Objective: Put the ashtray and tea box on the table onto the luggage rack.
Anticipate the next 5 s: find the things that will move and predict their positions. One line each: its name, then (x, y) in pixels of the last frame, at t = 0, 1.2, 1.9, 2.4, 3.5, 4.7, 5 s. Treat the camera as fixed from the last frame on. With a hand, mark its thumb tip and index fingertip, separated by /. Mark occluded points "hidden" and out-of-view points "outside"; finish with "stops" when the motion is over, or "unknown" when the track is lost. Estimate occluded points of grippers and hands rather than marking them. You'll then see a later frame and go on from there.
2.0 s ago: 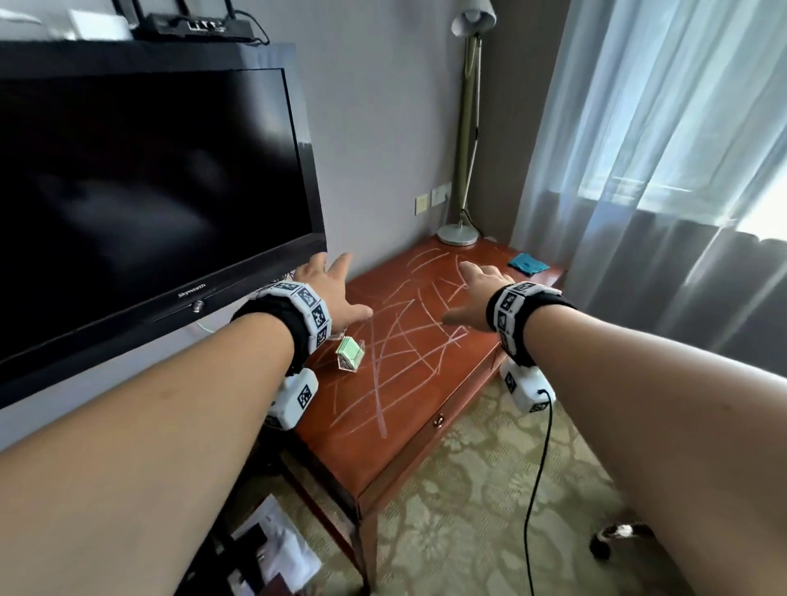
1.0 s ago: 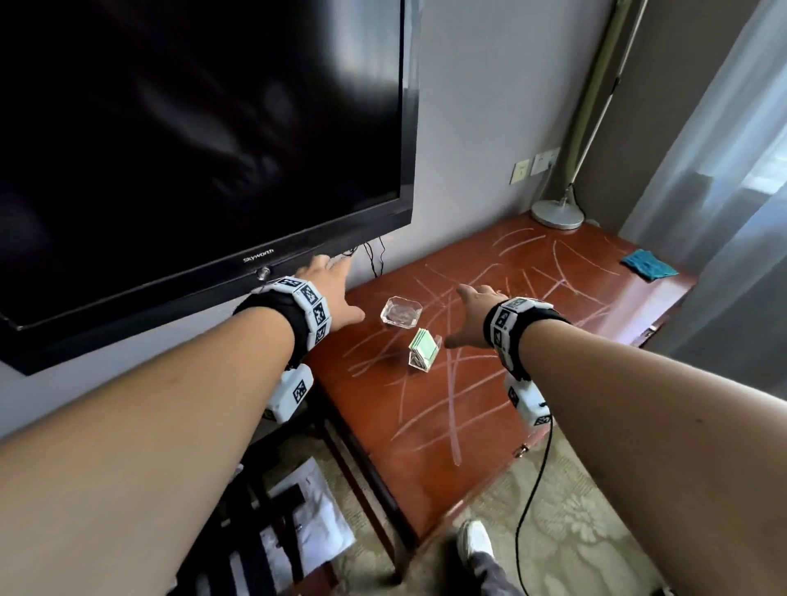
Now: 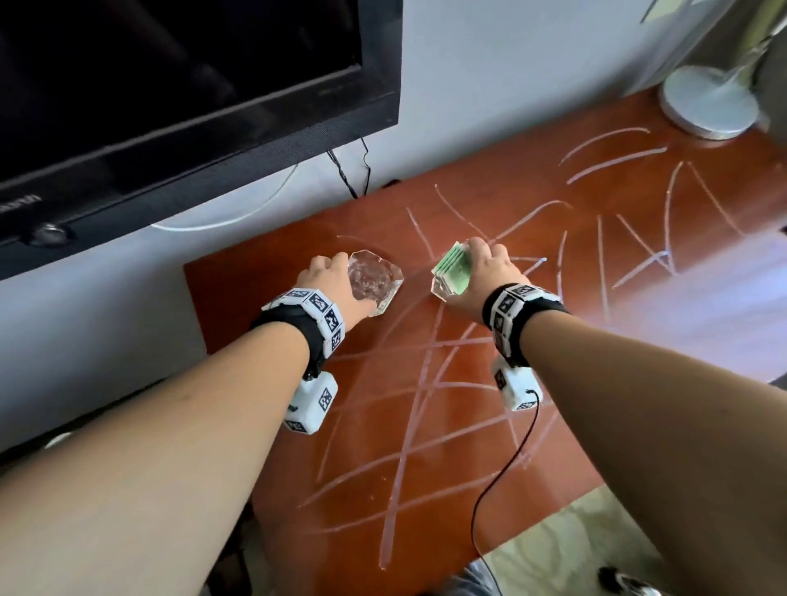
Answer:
clear glass ashtray: (371, 281) (226, 321) outside outside outside (28, 543) (63, 572)
clear tea box with green packets: (451, 272) (375, 285) outside outside outside (130, 494) (131, 493)
left hand: (374, 307)/(343, 267) (235, 371)/(192, 273) outside outside outside (21, 585)/(18, 518) outside/(57, 533)
right hand: (439, 295)/(471, 246) (365, 327)/(385, 239) outside outside outside (101, 531)/(144, 462) (143, 523)/(178, 488)

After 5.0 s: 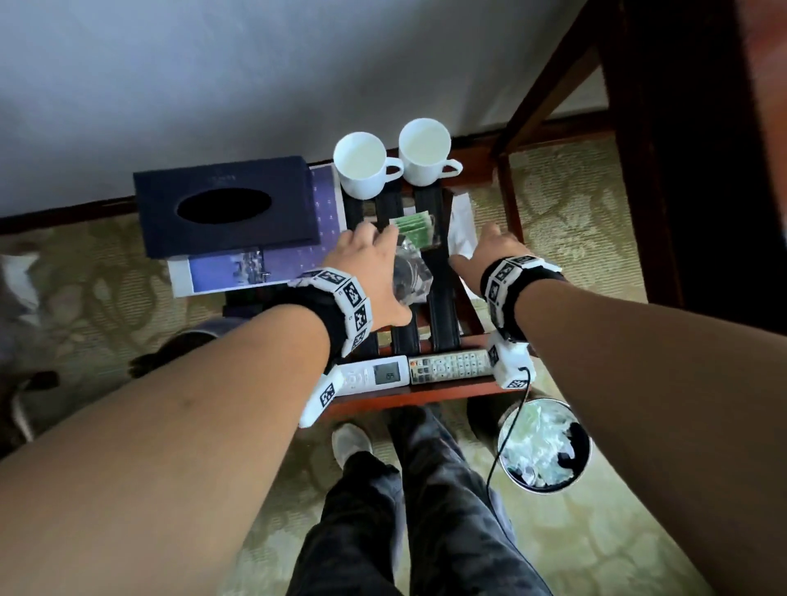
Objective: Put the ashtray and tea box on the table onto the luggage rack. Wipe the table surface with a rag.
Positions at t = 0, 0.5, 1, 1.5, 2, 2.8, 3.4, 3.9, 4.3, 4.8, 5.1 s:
clear glass ashtray: (408, 273) (436, 303) (437, 304) (425, 308) (425, 308) (425, 308) hidden hidden hidden hidden hidden
left hand: (403, 315)/(389, 231) (430, 340)/(424, 269) (428, 334)/(429, 266) (410, 299)/(398, 238) (468, 152)/(397, 14) unknown
right hand: (458, 259)/(490, 236) (489, 290)/(509, 285) (484, 291)/(503, 284) (469, 277)/(503, 261) (619, 180)/(707, 125) unknown

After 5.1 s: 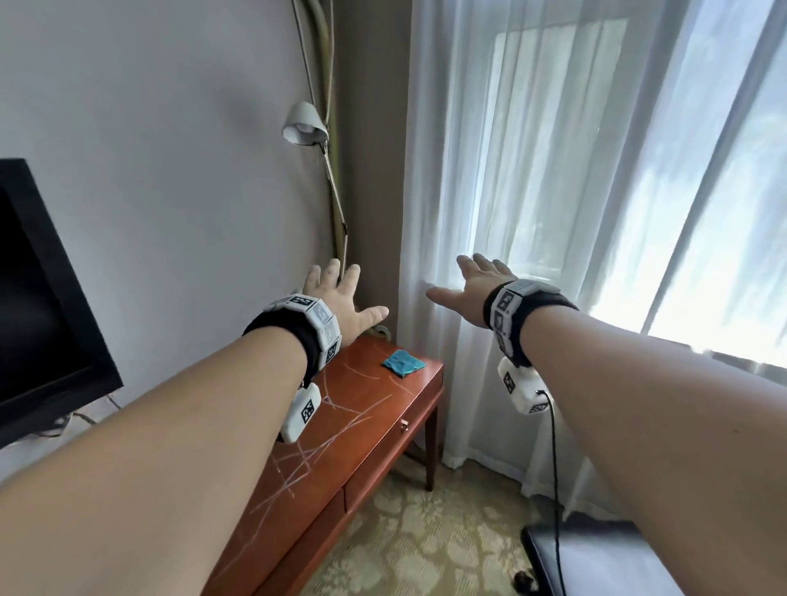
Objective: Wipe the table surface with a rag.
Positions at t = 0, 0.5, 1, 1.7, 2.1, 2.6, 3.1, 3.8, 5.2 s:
teal rag: (403, 362) (403, 362) (403, 362) (403, 362) (403, 362) (404, 364) (406, 356) (387, 321) (374, 320)
left hand: (382, 307)/(352, 263) (381, 302)/(356, 276) (373, 294)/(357, 278) (377, 333)/(372, 336) (388, 360)/(380, 365) (389, 367)/(385, 368) (397, 346)/(395, 349) (383, 310)/(386, 305) (363, 317)/(363, 326)
right hand: (430, 289)/(463, 256) (415, 298)/(438, 279) (401, 291)/(418, 278) (410, 337)/(416, 336) (412, 360)/(414, 361) (413, 360)/(417, 359) (413, 359)/(417, 357) (388, 318)/(381, 318) (384, 307)/(383, 306)

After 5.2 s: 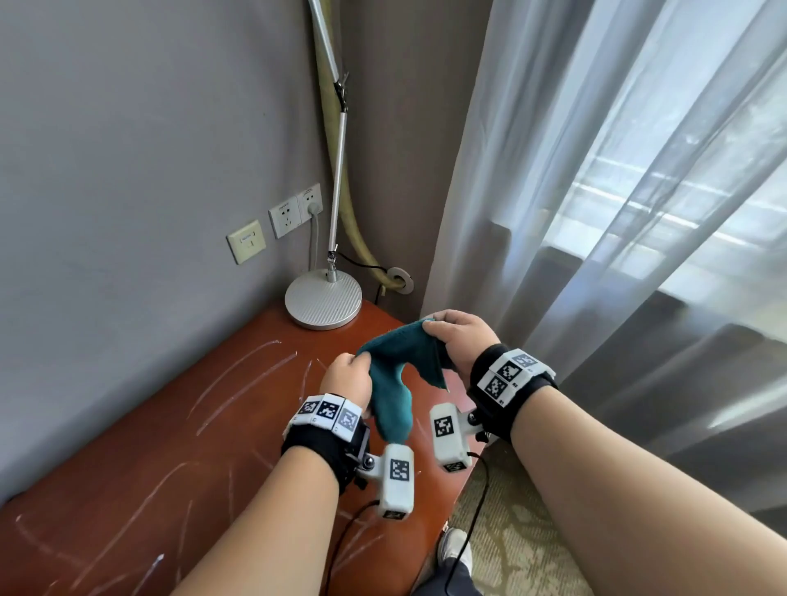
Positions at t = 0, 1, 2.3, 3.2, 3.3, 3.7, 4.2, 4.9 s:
teal rag: (400, 366) (434, 385) (471, 381) (424, 353) (414, 349) (383, 327) (371, 314) (370, 306)
left hand: (373, 351)/(374, 370) (406, 375)/(414, 358) (400, 377)/(400, 387) (358, 357)/(298, 349) (367, 359)/(303, 346) (376, 354)/(310, 337) stops
right hand: (422, 328)/(421, 332) (428, 366)/(418, 365) (471, 408)/(469, 374) (407, 386)/(415, 353) (400, 380)/(406, 349) (370, 357)/(374, 330) (353, 340)/(362, 314) (348, 327)/(365, 302)

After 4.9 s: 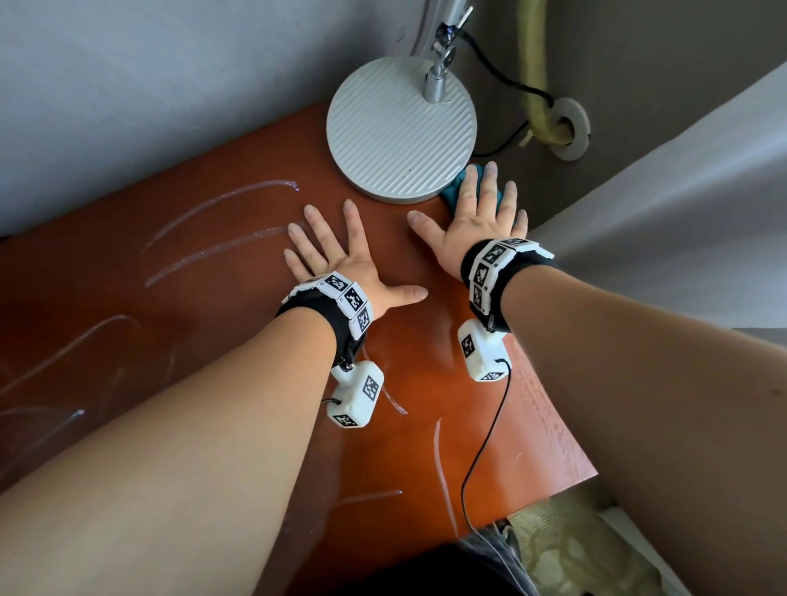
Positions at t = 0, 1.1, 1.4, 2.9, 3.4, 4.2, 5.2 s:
teal rag: (472, 188) (584, 438) (524, 425) (423, 298) (441, 428) (482, 371) (444, 461)
left hand: (433, 288)/(344, 202) (419, 311)/(352, 236) (390, 321)/(349, 250) (381, 339)/(344, 257) (383, 422)/(319, 343) (405, 441)/(323, 348) (403, 440)/(322, 347)
right hand: (412, 215)/(471, 170) (516, 422)/(587, 411) (450, 427)/(520, 394) (376, 337)/(408, 278) (393, 463)/(429, 399) (445, 397)/(465, 347) (426, 483)/(419, 445)

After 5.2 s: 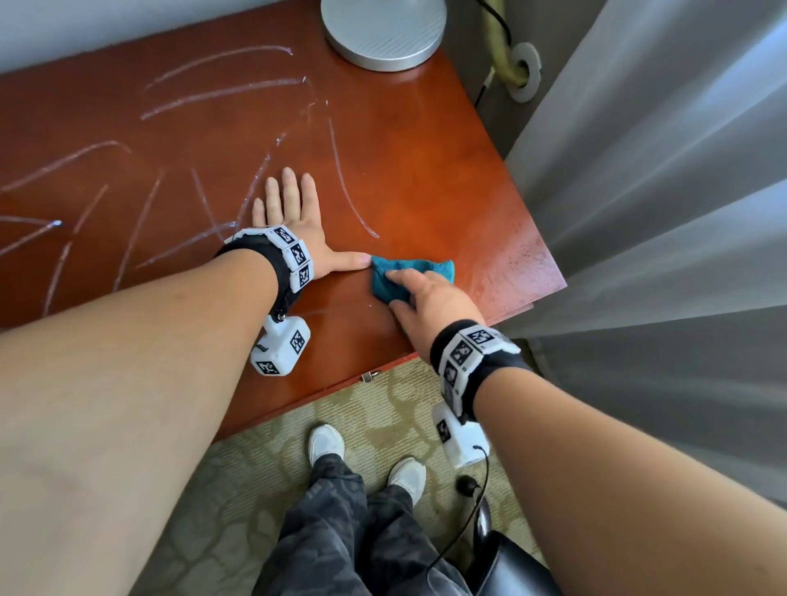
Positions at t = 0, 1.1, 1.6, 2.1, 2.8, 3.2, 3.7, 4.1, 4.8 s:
teal rag: (412, 279) (528, 253) (428, 229) (408, 224) (360, 141) (330, 72) (303, 48) (278, 15) (279, 2)
left hand: (375, 259)/(305, 174) (377, 261)/(308, 175) (378, 260)/(310, 174) (367, 253)/(312, 173) (260, 117)/(202, 78) (243, 115)/(177, 35) stops
right hand: (395, 297)/(390, 268) (528, 234)/(529, 217) (408, 244)/(409, 211) (356, 271)/(388, 218) (313, 185)/(341, 136) (287, 119)/(313, 70) (269, 97)/(288, 47) (249, 58)/(260, 9) (236, 22)/outside

